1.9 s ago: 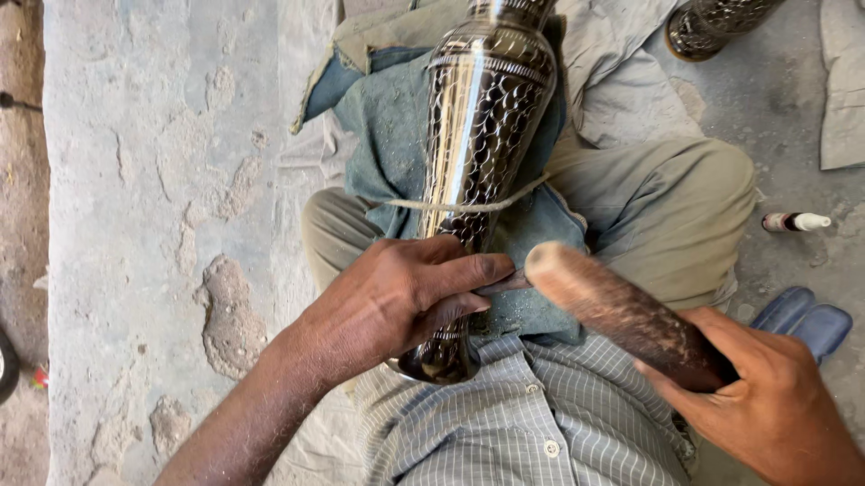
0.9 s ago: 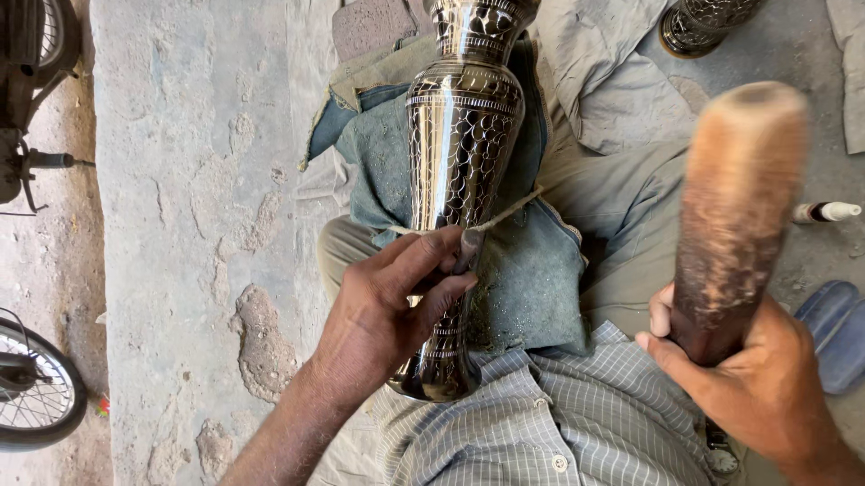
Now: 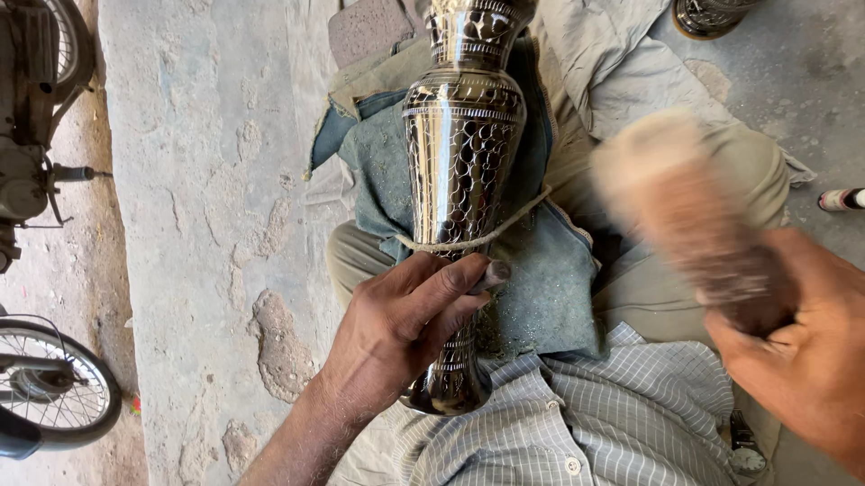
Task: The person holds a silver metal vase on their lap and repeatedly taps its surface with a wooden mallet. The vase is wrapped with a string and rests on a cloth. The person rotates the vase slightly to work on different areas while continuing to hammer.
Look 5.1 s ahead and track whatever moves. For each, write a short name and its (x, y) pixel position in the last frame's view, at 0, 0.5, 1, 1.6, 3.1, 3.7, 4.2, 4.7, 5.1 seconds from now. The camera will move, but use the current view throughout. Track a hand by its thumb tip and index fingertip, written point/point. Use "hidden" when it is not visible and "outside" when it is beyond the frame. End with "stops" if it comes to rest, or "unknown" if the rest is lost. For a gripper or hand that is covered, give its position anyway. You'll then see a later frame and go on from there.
engraved silver metal vase: (461, 196) (456, 189) (451, 184) (447, 179) (424, 196) (402, 199) (392, 194) (400, 199) (419, 196)
wooden mallet stick: (696, 223) (657, 236) (690, 233) (787, 235) (602, 238) (662, 197) (580, 273) (753, 176) (603, 251)
small steel chisel: (487, 277) (489, 272) (487, 266) (485, 258) (446, 276) (428, 279) (415, 285) (431, 265) (459, 268)
left hand: (481, 312)/(487, 261) (478, 302)/(490, 254) (472, 297)/(487, 247) (469, 288)/(484, 240) (441, 311)/(442, 257) (421, 313)/(425, 262) (405, 310)/(419, 257) (424, 298)/(427, 252) (443, 302)/(456, 252)
right hand: (711, 308)/(705, 250) (681, 309)/(685, 260) (682, 302)/(683, 264) (695, 288)/(719, 246) (668, 295)/(660, 253) (629, 308)/(626, 253) (648, 312)/(654, 249) (670, 296)/(683, 256) (655, 307)/(667, 237)

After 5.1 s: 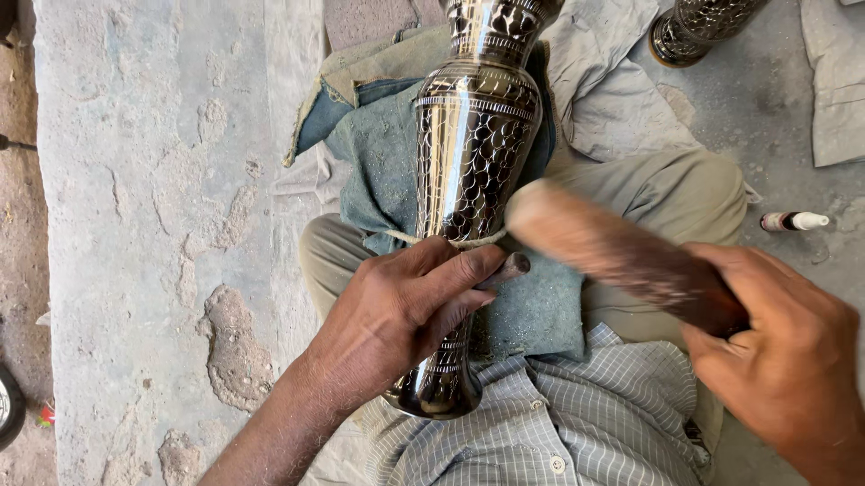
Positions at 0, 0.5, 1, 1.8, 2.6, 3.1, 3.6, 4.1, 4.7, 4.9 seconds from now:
engraved silver metal vase: (466, 193) (458, 195) (435, 205) (393, 206) (431, 195) (433, 160) (443, 182) (431, 192) (433, 186) (436, 193)
wooden mallet stick: (629, 261) (715, 262) (637, 293) (557, 325) (570, 194) (542, 194) (554, 202) (538, 119) (483, 204) (561, 50)
small steel chisel: (504, 270) (500, 277) (334, 339) (340, 292) (414, 255) (419, 249) (428, 262) stops
left hand: (484, 304)/(503, 253) (478, 306)/(498, 261) (368, 351)/(349, 328) (363, 325)/(343, 306) (431, 283)/(407, 238) (434, 275)/(413, 232) (441, 285)/(417, 242) (433, 285)/(411, 237) (435, 292)/(420, 242) (437, 296)/(420, 243)
right hand: (679, 316)/(694, 250) (672, 335)/(693, 279) (510, 370)/(512, 317) (551, 347)/(557, 271) (701, 231)/(672, 165) (684, 211)/(624, 147) (686, 236)/(641, 158) (660, 216)/(645, 155) (626, 234)/(599, 161) (603, 227)/(598, 163)

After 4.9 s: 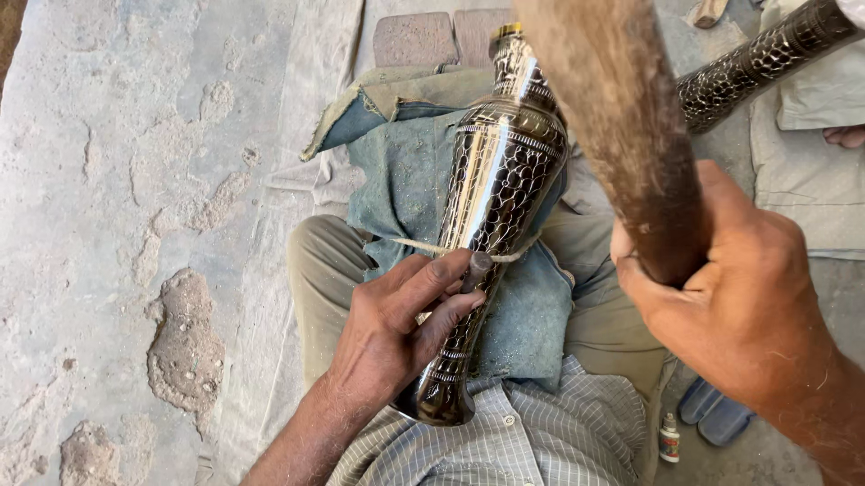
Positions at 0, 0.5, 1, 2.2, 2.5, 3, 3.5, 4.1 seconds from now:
engraved silver metal vase: (492, 219) (488, 216) (483, 213) (492, 228) (508, 233) stops
wooden mallet stick: (622, 128) (542, 130) (607, 125) (705, 241) (735, 291) (669, 313) (817, 274) (628, 326)
small steel chisel: (474, 273) (469, 264) (465, 259) (534, 293) (578, 304) (587, 302) (588, 297) (571, 306)
left hand: (476, 307)/(469, 259) (468, 303)/(461, 251) (458, 299)/(457, 246) (525, 329)/(528, 287) (564, 331)/(576, 293) (577, 332)/(584, 291) (576, 329)/(589, 285) (565, 330)/(579, 287)
right hand: (631, 271)/(635, 219) (614, 273)/(600, 209) (576, 239)/(589, 187) (637, 355)/(658, 315) (675, 393)/(704, 357) (705, 373)/(733, 334) (698, 351)/(728, 336) (676, 379)/(693, 342)

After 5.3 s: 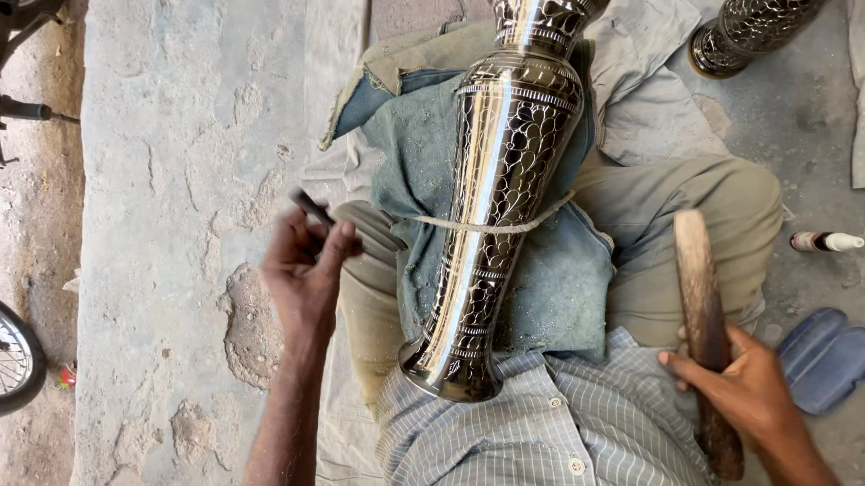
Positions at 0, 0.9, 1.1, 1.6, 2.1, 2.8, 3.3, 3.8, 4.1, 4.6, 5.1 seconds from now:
engraved silver metal vase: (499, 189) (516, 201) (523, 204) (527, 201) (520, 197) (517, 194) (507, 193) (493, 188) (495, 188) (511, 190) (519, 198)
wooden mallet stick: (705, 337) (700, 339) (731, 316) (705, 294) (755, 291) (658, 323) (719, 324) (706, 348) (757, 313) (837, 269) (628, 237)
small steel chisel: (319, 215) (573, 315) (580, 317) (587, 312) (583, 308) (577, 313) (559, 323) (527, 328) (472, 267) (514, 297) (533, 289)
left hand: (345, 230)/(331, 214) (556, 346)/(568, 303) (566, 350)/(575, 302) (567, 345)/(585, 297) (559, 340)/(582, 292) (551, 336)/(580, 291) (540, 346)/(569, 308) (509, 345)/(549, 318) (475, 320)/(478, 243) (511, 322)/(516, 281) (526, 325)/(531, 276)
right hand: (667, 352)/(680, 335) (670, 408)/(679, 356) (671, 385)/(688, 357) (711, 369)/(727, 328) (693, 362)/(710, 332) (683, 365)/(705, 326) (679, 359)/(699, 336) (657, 358)/(681, 347) (689, 327)/(715, 308) (715, 335)/(741, 288) (734, 328)/(738, 271)

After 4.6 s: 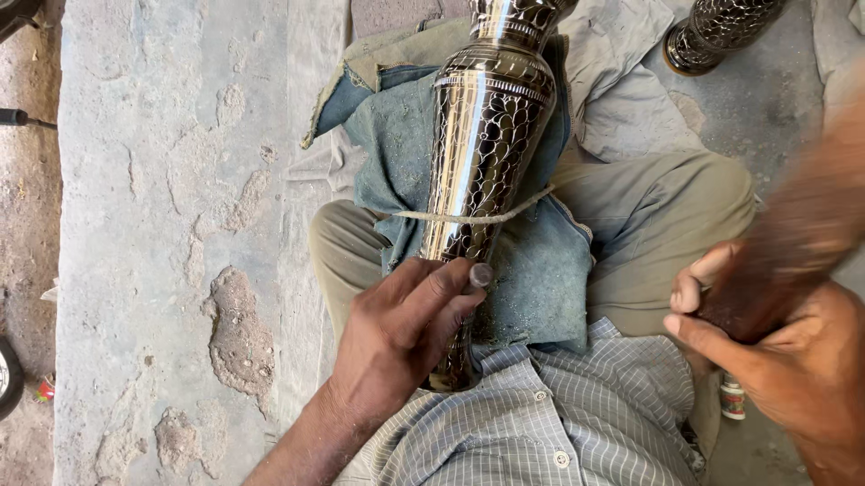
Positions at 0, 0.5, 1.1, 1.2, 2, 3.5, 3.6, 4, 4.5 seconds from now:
engraved silver metal vase: (478, 178) (486, 186) (479, 175) (483, 157) (473, 170) (449, 169) (445, 165) (446, 170) (445, 172)
wooden mallet stick: (784, 243) (589, 219) (617, 159) (535, 229) (601, 142) (644, 186) (583, 236) (795, 266) (827, 308)
small steel chisel: (476, 279) (494, 271) (486, 264) (483, 266) (476, 260) (436, 267) (434, 267) (414, 265) (416, 270)
left hand: (474, 304)/(476, 263) (488, 307)/(491, 258) (480, 299)/(483, 250) (481, 301)/(482, 248) (472, 296)/(476, 245) (411, 298)/(433, 246) (413, 302)/(429, 255) (405, 302)/(412, 252) (406, 300)/(416, 254)
right hand: (675, 314)/(696, 266) (691, 305)/(692, 248) (658, 292)/(662, 243) (660, 299)/(648, 243) (633, 268)/(645, 214) (639, 297)/(662, 249) (647, 304)/(666, 258) (700, 290)/(731, 271) (742, 300)/(763, 294)

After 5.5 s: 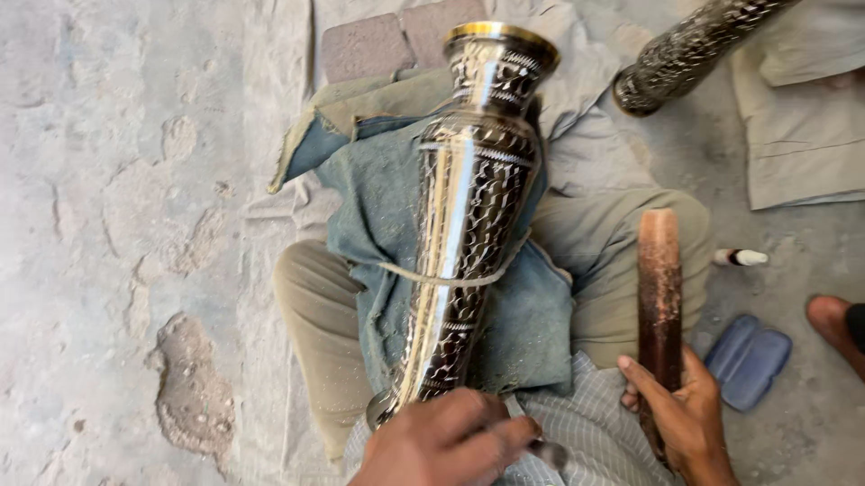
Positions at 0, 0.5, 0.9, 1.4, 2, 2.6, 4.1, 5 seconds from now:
engraved silver metal vase: (464, 227) (471, 251) (478, 258) (479, 268) (469, 274) (448, 287) (519, 283) (538, 270)
wooden mallet stick: (660, 324) (659, 335) (763, 308) (649, 319) (724, 338) (700, 382) (709, 354) (671, 342)
small steel chisel: (543, 451) (431, 310) (479, 320) (498, 336) (505, 358) (478, 384) (543, 363) (580, 360)
left hand: (504, 448)/(526, 429) (457, 342)/(439, 314) (482, 356)/(479, 307) (487, 370)/(491, 323) (483, 393)/(508, 337) (459, 409)/(501, 364) (540, 396)/(539, 353) (565, 388)/(579, 344)
right hand: (624, 361)/(636, 351) (629, 368)/(639, 363) (651, 400)/(669, 371) (720, 375)/(726, 335) (651, 440)/(669, 381) (636, 455)/(669, 392) (675, 424)/(684, 380) (707, 395)/(718, 351)

